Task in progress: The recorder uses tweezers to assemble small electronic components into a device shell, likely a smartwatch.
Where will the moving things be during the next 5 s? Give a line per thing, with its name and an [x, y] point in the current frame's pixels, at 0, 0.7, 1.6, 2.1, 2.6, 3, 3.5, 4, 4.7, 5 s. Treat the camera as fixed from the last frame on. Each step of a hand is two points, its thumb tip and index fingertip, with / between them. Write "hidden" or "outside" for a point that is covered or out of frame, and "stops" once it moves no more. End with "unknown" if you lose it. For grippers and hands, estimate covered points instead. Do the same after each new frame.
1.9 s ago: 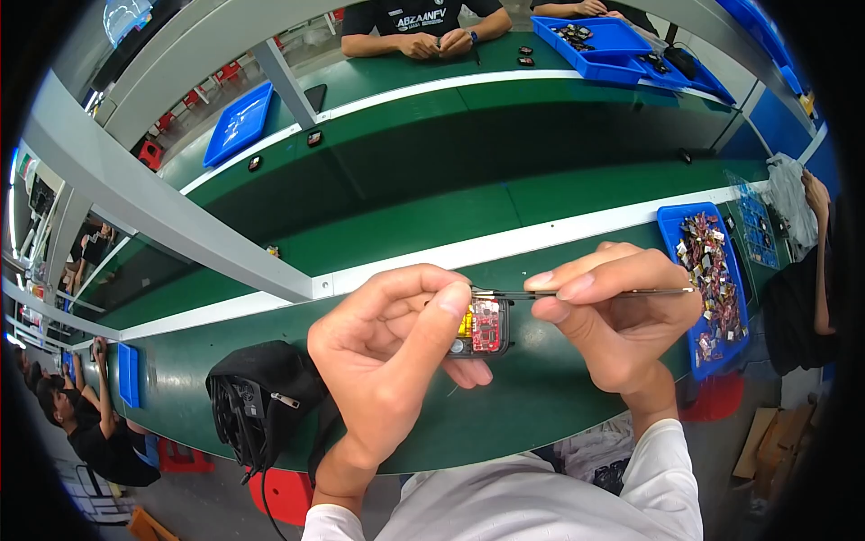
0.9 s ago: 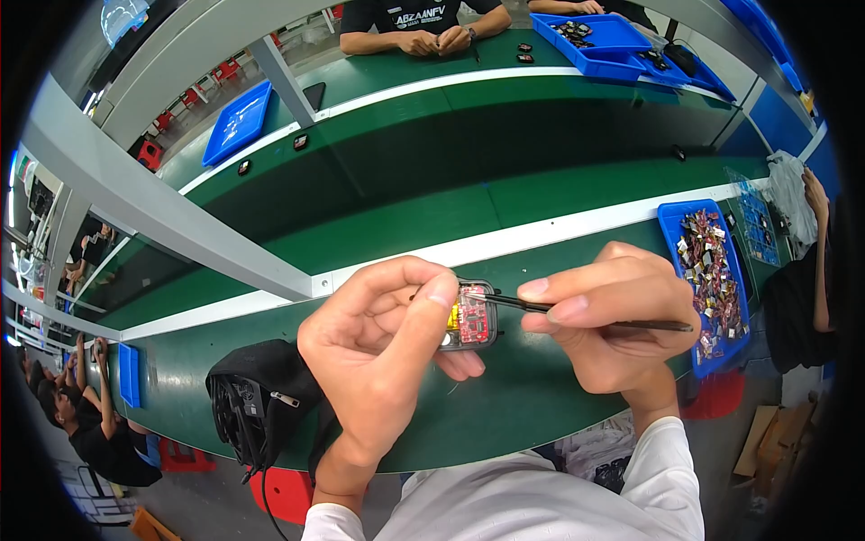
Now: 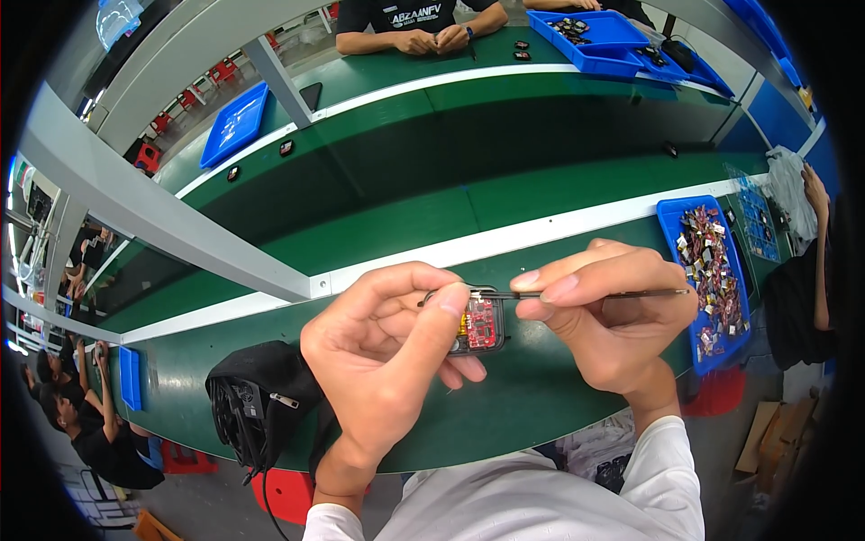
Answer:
black smartwatch shell with red circuit board: [472, 322] [467, 324] [471, 318] [465, 312] [469, 310] [469, 309] [467, 311] [467, 311] [465, 307] [457, 309]
black tweezers: [581, 295] [585, 306] [578, 288] [572, 297] [576, 279] [575, 283] [576, 300] [577, 290] [572, 290] [562, 303]
left hand: [449, 289]/[448, 277] [443, 288]/[448, 276] [445, 277]/[455, 273] [435, 273]/[449, 269] [443, 274]/[453, 265] [443, 273]/[449, 263] [442, 273]/[451, 260] [436, 268]/[450, 256] [447, 274]/[453, 259] [438, 273]/[449, 264]
right hand: [526, 304]/[547, 291] [523, 319]/[568, 303] [527, 296]/[563, 285] [530, 300]/[548, 294] [535, 288]/[558, 272] [535, 291]/[558, 276] [529, 300]/[561, 296] [530, 294]/[565, 285] [523, 293]/[556, 285] [522, 298]/[544, 298]

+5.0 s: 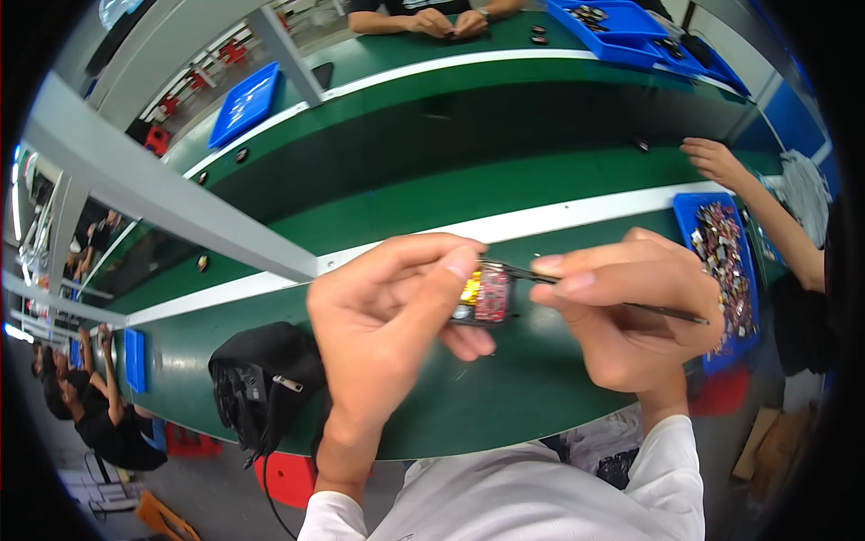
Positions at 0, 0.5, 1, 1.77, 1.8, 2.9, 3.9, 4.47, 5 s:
black smartwatch shell with red circuit board: [481, 293] [514, 289] [505, 292] [490, 297] [491, 298] [496, 301] [500, 295] [504, 302] [512, 314]
black tweezers: [595, 292] [617, 280] [618, 277] [612, 286] [614, 286] [610, 300] [614, 267] [617, 299] [626, 319]
left hand: [464, 253]/[474, 244] [496, 256]/[504, 246] unknown
right hand: [551, 285]/[578, 286] [573, 277]/[603, 277] [574, 276]/[607, 272] [559, 300]/[602, 281] [558, 299]/[604, 283] [551, 296]/[592, 297] [571, 271]/[593, 256] [567, 294]/[606, 300] [569, 319]/[612, 325]

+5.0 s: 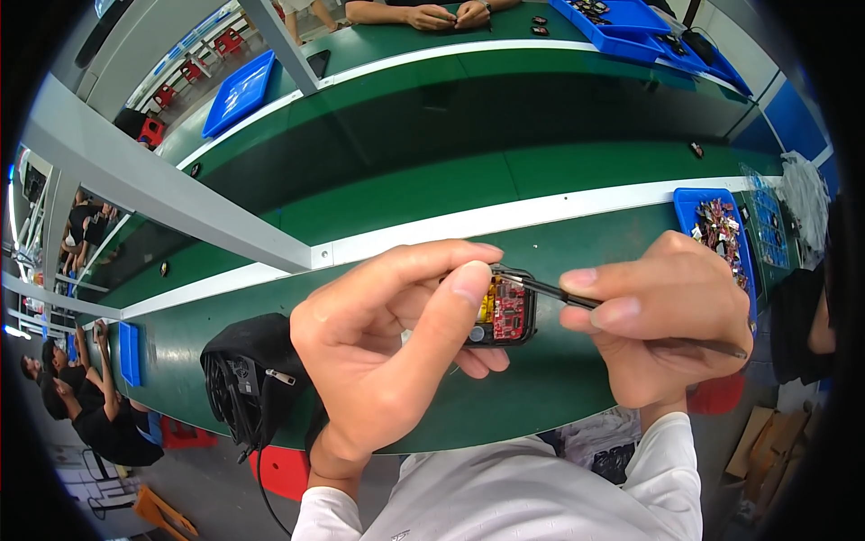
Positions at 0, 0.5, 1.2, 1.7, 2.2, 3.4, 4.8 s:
black smartwatch shell with red circuit board: [500, 308] [501, 320] [529, 348] [520, 355] [509, 345] [510, 345] [521, 353]
black tweezers: [619, 314] [590, 384] [622, 422] [626, 420] [649, 400] [649, 395] [643, 388]
left hand: [464, 265]/[481, 255] [472, 301]/[480, 250] [491, 342]/[472, 318] [495, 345]/[474, 330] [482, 336]/[445, 318] [483, 335]/[452, 322] [491, 341]/[464, 328]
right hand: [560, 313]/[604, 321] [554, 352]/[595, 380] [577, 388]/[622, 419] [582, 388]/[612, 409] [597, 380]/[639, 393] [584, 380]/[646, 392] [574, 377]/[642, 384]

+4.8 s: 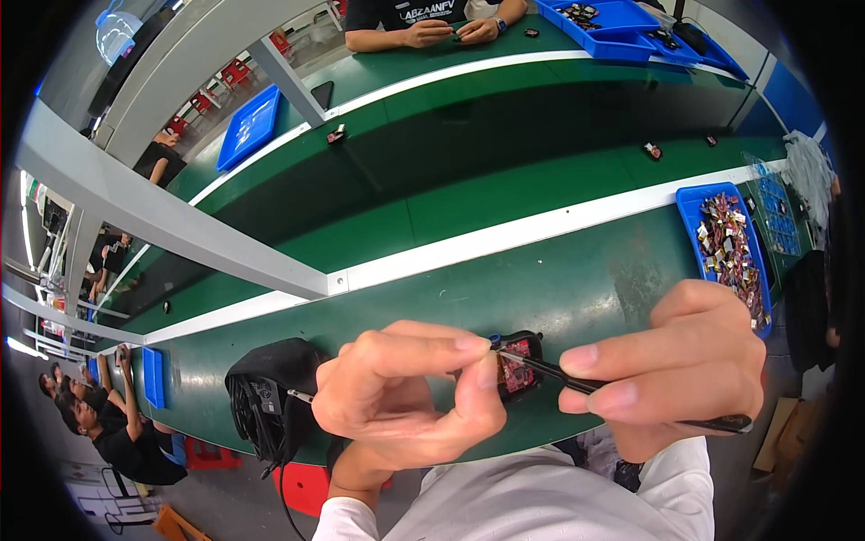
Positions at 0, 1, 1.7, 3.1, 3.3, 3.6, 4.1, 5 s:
black smartwatch shell with red circuit board: [508, 367] [499, 340] [505, 348] stops
black tweezers: [622, 396] [640, 346] [615, 358] [608, 363] [619, 373] [611, 369] stops
left hand: [482, 356]/[453, 346] [465, 319]/[442, 308] [465, 330]/[445, 315] [467, 331]/[447, 321] [464, 332]/[440, 319] stops
right hand: [559, 387]/[614, 393] [564, 356]/[619, 355] [549, 366]/[602, 359] [547, 366]/[591, 351] [559, 375]/[604, 365] [549, 370]/[597, 362] stops

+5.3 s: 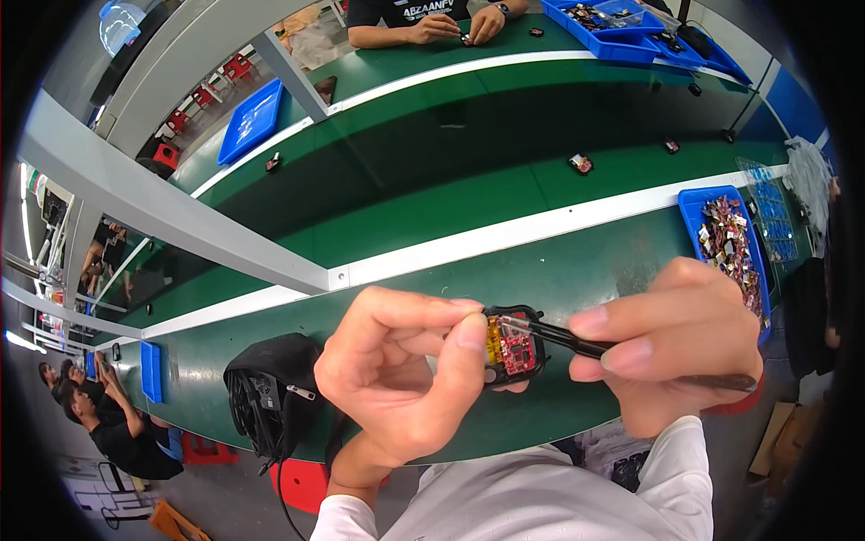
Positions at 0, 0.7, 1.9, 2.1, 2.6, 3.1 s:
black tweezers: [627, 358] [617, 354] [613, 350] [612, 347] [620, 347] [620, 355]
right hand: [560, 364]/[615, 357] [549, 361]/[606, 351] [547, 359]/[603, 339] [547, 359]/[601, 338] [554, 356]/[602, 338] [550, 364]/[607, 345]

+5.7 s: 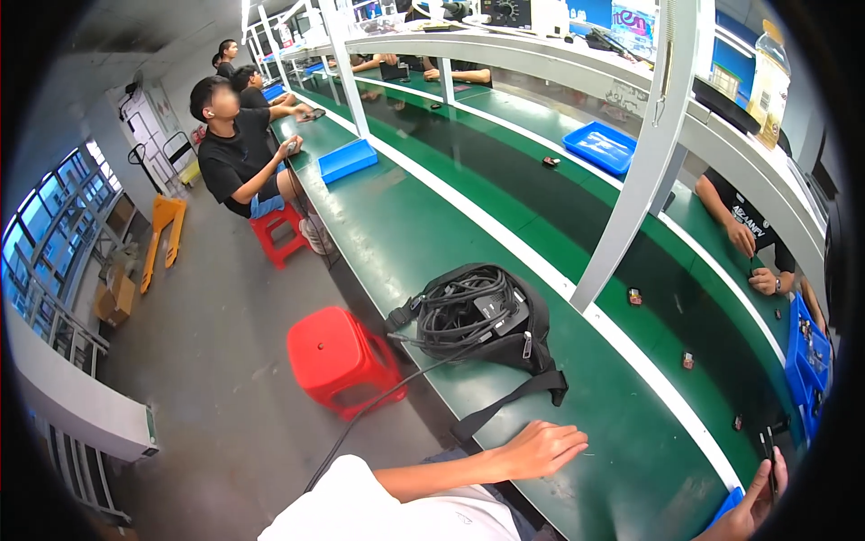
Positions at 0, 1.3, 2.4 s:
black tweezers: [770, 463] [663, 525] [662, 486]
left hand: [580, 448]/[580, 443] [634, 444]/[636, 445] [635, 432]/[633, 434]
right hand: [771, 453]/[777, 457] [662, 514]/[654, 526] [659, 489]/[670, 485]

